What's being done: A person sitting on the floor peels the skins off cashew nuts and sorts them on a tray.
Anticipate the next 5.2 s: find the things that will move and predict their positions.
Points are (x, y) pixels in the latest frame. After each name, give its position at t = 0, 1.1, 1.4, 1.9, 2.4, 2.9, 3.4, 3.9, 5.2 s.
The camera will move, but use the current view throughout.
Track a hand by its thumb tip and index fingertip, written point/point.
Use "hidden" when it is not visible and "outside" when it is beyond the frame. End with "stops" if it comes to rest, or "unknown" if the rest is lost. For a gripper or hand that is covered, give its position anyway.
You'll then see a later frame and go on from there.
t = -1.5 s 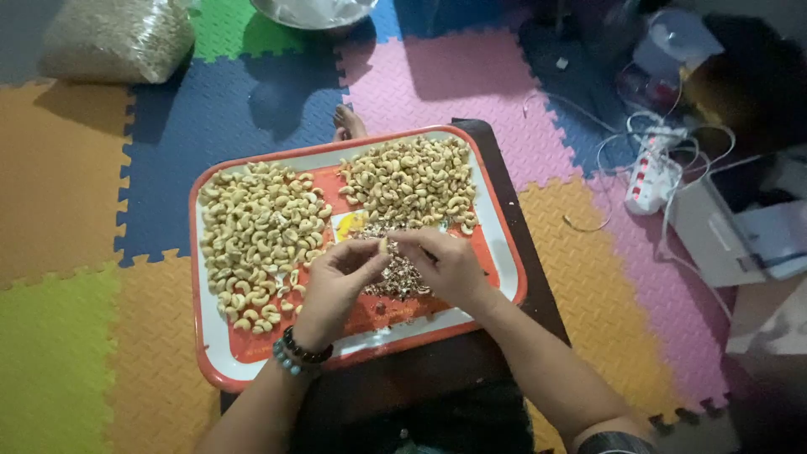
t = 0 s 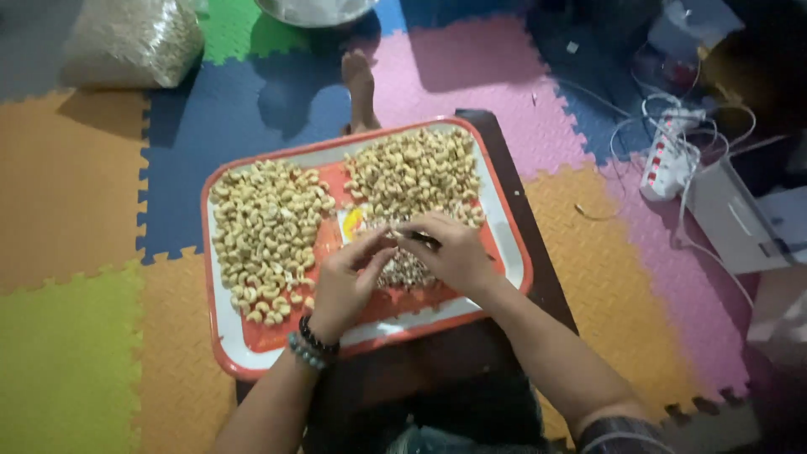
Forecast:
small black-handled peeling knife: (425, 240) (403, 249) (404, 247) (470, 257) (409, 251) (409, 248) (470, 262) (466, 262) (418, 242)
cashew nut: (392, 237) (366, 232) (368, 234) (373, 241) (371, 240) (372, 238) (373, 240) (368, 237) (361, 231)
left hand: (395, 255)/(388, 227) (363, 240)/(366, 222) (366, 243)/(367, 222) (372, 249)/(374, 231) (371, 247)/(372, 227) (372, 247)/(372, 229) (377, 248)/(375, 231) (375, 244)/(373, 227) (369, 240)/(361, 228)
right hand: (399, 240)/(400, 229) (385, 244)/(367, 222) (383, 243)/(367, 221) (386, 243)/(365, 228) (387, 250)/(372, 229) (386, 239)/(372, 226) (388, 239)/(368, 226) (385, 240)/(363, 227) (394, 229)/(378, 217)

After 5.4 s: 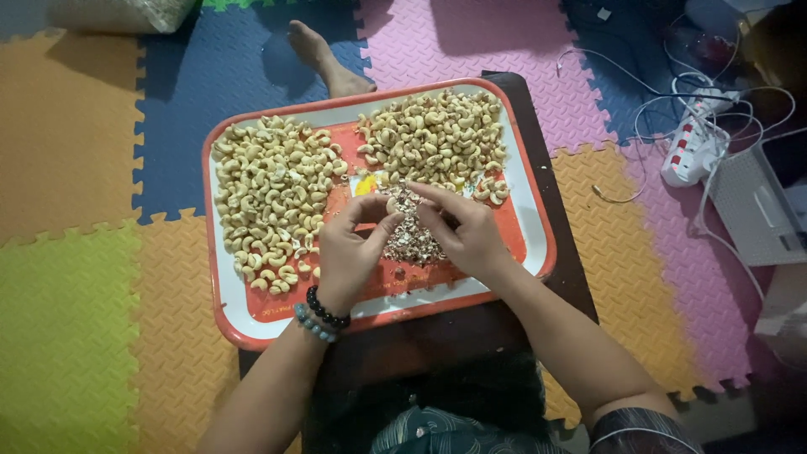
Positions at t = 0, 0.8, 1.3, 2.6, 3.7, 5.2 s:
small black-handled peeling knife: (445, 216) (498, 171) (488, 202) (474, 189) (470, 186) (469, 202)
left hand: (402, 215)/(390, 200) (345, 197)/(350, 194) (433, 239)/(428, 206) (333, 164)/(336, 146) (354, 179)/(354, 174) (421, 210)/(420, 200)
right hand: (421, 208)/(409, 185) (470, 177)/(474, 136) (447, 189)/(439, 158) (456, 189)/(448, 161) (455, 191)/(448, 162) (430, 208)/(437, 169)

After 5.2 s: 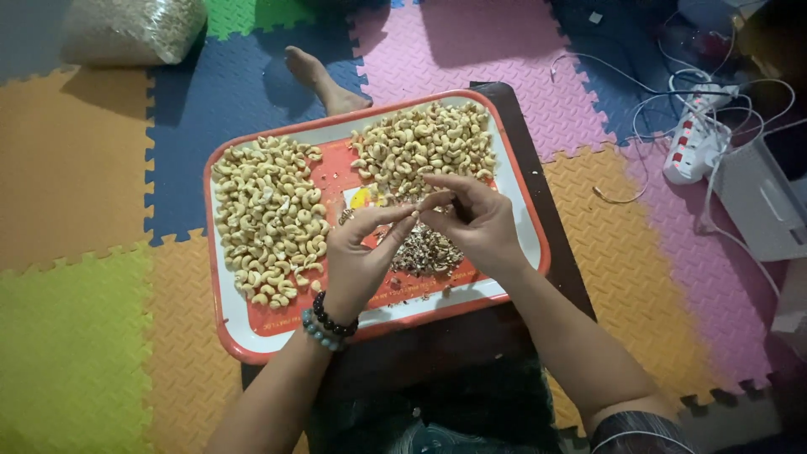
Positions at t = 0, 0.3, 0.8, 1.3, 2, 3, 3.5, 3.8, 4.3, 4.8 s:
small black-handled peeling knife: (460, 211) (445, 220) (433, 232) (434, 231) (435, 236) (432, 237) (434, 234) (433, 228) (431, 235) (430, 228)
cashew nut: (415, 212) (397, 211) (392, 216) (394, 218) (396, 221) (392, 219) (396, 222) (391, 214) stops
left hand: (413, 220)/(411, 210) (400, 217)/(396, 211) (392, 223)/(386, 216) (398, 225)/(394, 219) (398, 227)/(396, 220) (396, 224)/(393, 220) (399, 225)/(393, 221) (392, 222)/(385, 207) (394, 221)/(391, 216) (392, 221)/(391, 216)
right hand: (422, 218)/(426, 180) (424, 209)/(407, 186) (406, 227)/(392, 207) (406, 226)/(395, 217) (400, 223)/(392, 214) (400, 225)/(396, 216) (403, 227)/(399, 220) (409, 226)/(399, 206) (404, 233)/(394, 212) (407, 227)/(398, 208)

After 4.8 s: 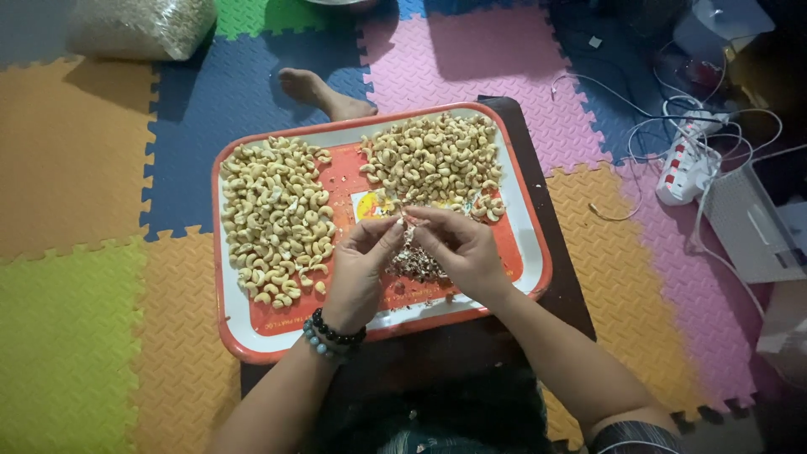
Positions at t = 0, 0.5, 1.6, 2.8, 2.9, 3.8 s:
small black-handled peeling knife: (439, 233) (443, 236) (469, 219) (502, 258) (500, 260) (454, 235)
cashew nut: hidden hidden (389, 191) (396, 227) (398, 225) hidden
left hand: (401, 225)/(400, 220) (406, 232)/(407, 225) (388, 197)/(391, 186) (398, 239)/(392, 229) (399, 235)/(396, 224) (337, 167)/(336, 168)
right hand: (417, 231)/(408, 212) (417, 233)/(412, 224) (446, 207)/(436, 194) (413, 235)/(394, 220) (413, 232)/(396, 219) (428, 219)/(414, 205)

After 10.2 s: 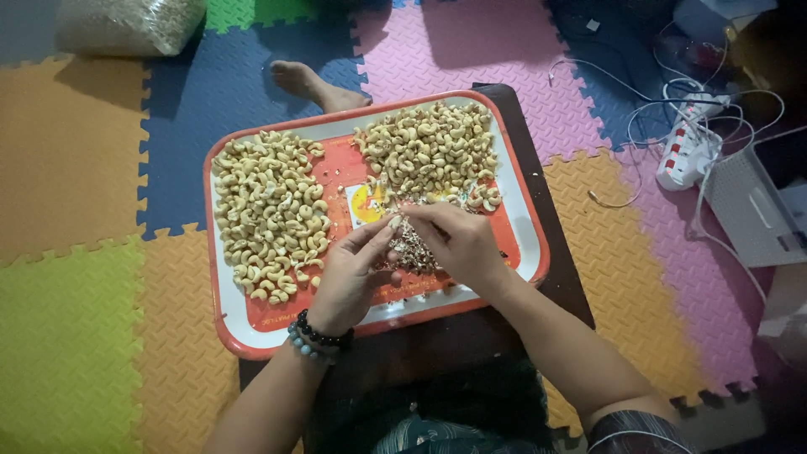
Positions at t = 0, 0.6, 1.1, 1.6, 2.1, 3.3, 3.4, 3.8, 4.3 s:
small black-handled peeling knife: (439, 231) (435, 233) (436, 242) (502, 250) (436, 241) (463, 215) (464, 212) (462, 212) (435, 230)
cashew nut: hidden hidden hidden hidden hidden hidden hidden (376, 176) (392, 216)
left hand: (389, 228)/(396, 216) (390, 227)/(393, 215) (390, 229)/(393, 216) (390, 235)/(392, 222) (393, 232)/(396, 222) (325, 205)/(312, 178) (334, 194)/(334, 183) (371, 186)/(372, 179) (386, 221)/(394, 210)
right hand: (415, 217)/(405, 211) (410, 227)/(400, 213) (408, 228)/(395, 220) (406, 228)/(392, 223) (407, 227)/(396, 223) (436, 200)/(424, 188) (438, 196)/(427, 184) (439, 196)/(428, 186) (410, 228)/(400, 213)

